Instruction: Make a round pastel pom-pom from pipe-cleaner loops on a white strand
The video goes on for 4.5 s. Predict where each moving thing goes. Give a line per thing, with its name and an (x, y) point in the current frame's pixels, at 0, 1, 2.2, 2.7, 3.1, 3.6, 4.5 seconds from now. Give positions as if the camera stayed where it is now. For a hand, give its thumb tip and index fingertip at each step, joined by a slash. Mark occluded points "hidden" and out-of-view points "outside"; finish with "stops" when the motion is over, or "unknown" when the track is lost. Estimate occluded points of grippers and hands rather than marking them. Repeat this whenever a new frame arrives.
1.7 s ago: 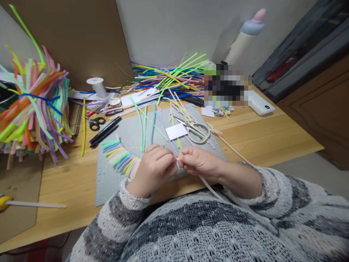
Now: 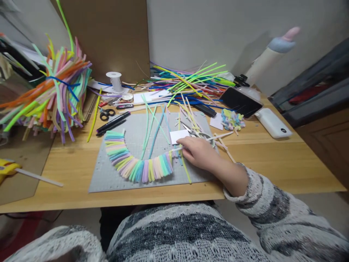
pastel pipe-cleaner loops on white strand: (136, 170) (148, 169) (129, 160) (130, 158) (135, 161) (132, 159) (124, 161)
pale green-handled scissors: (197, 134) (197, 134) (197, 134) (197, 134) (197, 134) (197, 134) (236, 132)
right hand: (183, 149)/(177, 144) (174, 152)/(174, 153) (171, 158)/(175, 163) (230, 155)/(240, 158) (269, 110)/(264, 118) (258, 95)/(247, 107) (237, 139)/(245, 145)

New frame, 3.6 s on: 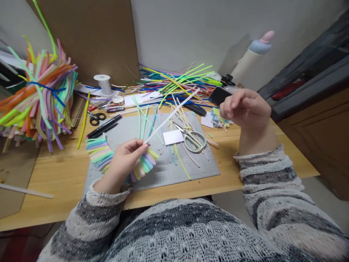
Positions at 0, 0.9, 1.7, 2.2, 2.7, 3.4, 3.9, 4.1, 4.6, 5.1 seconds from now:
pastel pipe-cleaner loops on white strand: (127, 164) (118, 166) (114, 169) stops
pale green-handled scissors: (190, 138) (224, 130) (222, 143) stops
small white card: (173, 137) (173, 137) (169, 139) (193, 125) stops
yellow pipe cleaner: (184, 124) (184, 124) (184, 124) (184, 124) (189, 136) (180, 147) (166, 148) stops
left hand: (151, 146)/(149, 148) (148, 145)/(147, 147) (153, 149)/(152, 151) (154, 149)/(153, 152) (154, 149)/(152, 151) (155, 150)/(154, 153) (157, 152)/(157, 155) stops
right hand: (240, 97)/(232, 107) (226, 136)/(233, 141) (177, 143)/(172, 140) (185, 129)/(185, 122) (187, 132)/(193, 134) (179, 138)/(190, 146) (170, 147)/(185, 157) (175, 144)/(186, 154) (177, 144)/(188, 151) (174, 145)/(185, 154)

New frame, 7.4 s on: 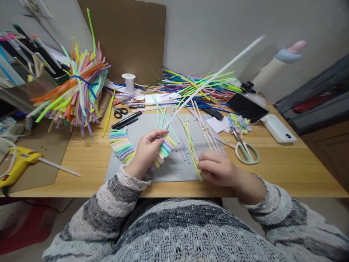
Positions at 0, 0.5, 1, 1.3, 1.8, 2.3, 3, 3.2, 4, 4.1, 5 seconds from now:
pastel pipe-cleaner loops on white strand: (133, 155) (133, 157) (134, 156) (134, 156) (135, 158) (135, 155) (139, 152) (139, 153) (140, 153) (140, 153) (137, 155)
pale pink pipe cleaner: (188, 151) (176, 153) (185, 163) (186, 163) (185, 165) (269, 167) (186, 146) hidden hidden hidden (206, 175)
left hand: (164, 139)/(168, 133) (170, 138)/(172, 140) (171, 141)/(173, 139) (171, 139)/(172, 136) (168, 137)/(171, 133) (173, 138)/(170, 130) (174, 139)/(172, 139) (174, 142)/(174, 140) (176, 143)/(173, 142) (176, 143)/(173, 142) (175, 145)/(172, 145)
right hand: (203, 167)/(200, 173) (192, 168)/(187, 165) (170, 145)/(174, 148) (170, 140)/(174, 142) (166, 136)/(170, 135) (207, 119)/(203, 112) (174, 143)/(176, 148) (174, 143)/(174, 147) (176, 143)/(177, 149) (176, 144)/(178, 149) (173, 150)/(175, 153)

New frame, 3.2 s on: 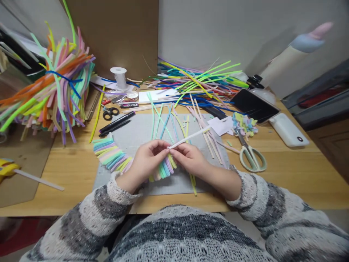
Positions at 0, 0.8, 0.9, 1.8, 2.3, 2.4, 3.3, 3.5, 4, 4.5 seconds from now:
pastel pipe-cleaner loops on white strand: (130, 164) (131, 165) (130, 166) (127, 168) (127, 170) (125, 171) (122, 171) (124, 170) (130, 167) (131, 167)
pale pink pipe cleaner: hidden hidden hidden (208, 195) (208, 197) (209, 190) (184, 121) (169, 128) (168, 131) (159, 135)
left hand: (171, 150)/(171, 148) (172, 152)/(170, 150) (172, 153)/(170, 150) (171, 155)/(168, 155) (168, 155)/(164, 153) (167, 155)/(163, 153) (163, 151)/(160, 150) (166, 154)/(165, 157) (170, 156)/(166, 156) (173, 158)/(168, 156)
right hand: (171, 151)/(171, 156) (173, 152)/(175, 158) (173, 152)/(176, 159) (169, 160)/(172, 163) (166, 158)/(167, 159) (165, 157)/(166, 157) (165, 146)/(166, 143) (170, 157)/(164, 154) (173, 161)/(167, 161) (170, 158)/(169, 162)

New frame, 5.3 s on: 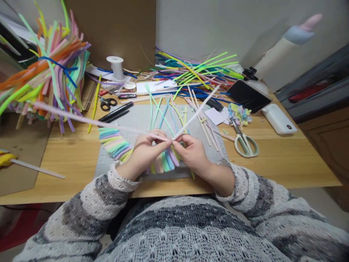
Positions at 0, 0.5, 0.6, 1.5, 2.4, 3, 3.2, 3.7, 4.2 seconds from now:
pale pink pipe cleaner: (104, 124) (100, 185) (84, 160) (161, 204) (161, 208) (160, 205) (160, 205) (157, 204) (160, 205)

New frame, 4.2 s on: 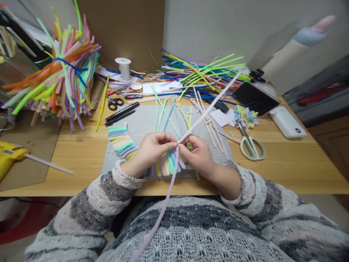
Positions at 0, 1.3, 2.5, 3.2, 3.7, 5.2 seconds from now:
pale pink pipe cleaner: (165, 204) (171, 206) (206, 187) (199, 180) stops
left hand: (179, 145)/(177, 144) (175, 141)/(172, 140) (179, 145)/(179, 143) (181, 149)/(177, 153) (180, 149)/(179, 151) (179, 146)/(178, 148)
right hand: (178, 144)/(181, 150) (180, 153)/(175, 149) (183, 146)/(180, 147) (180, 149)/(181, 150) (184, 148)/(180, 147) (184, 147)/(181, 147)

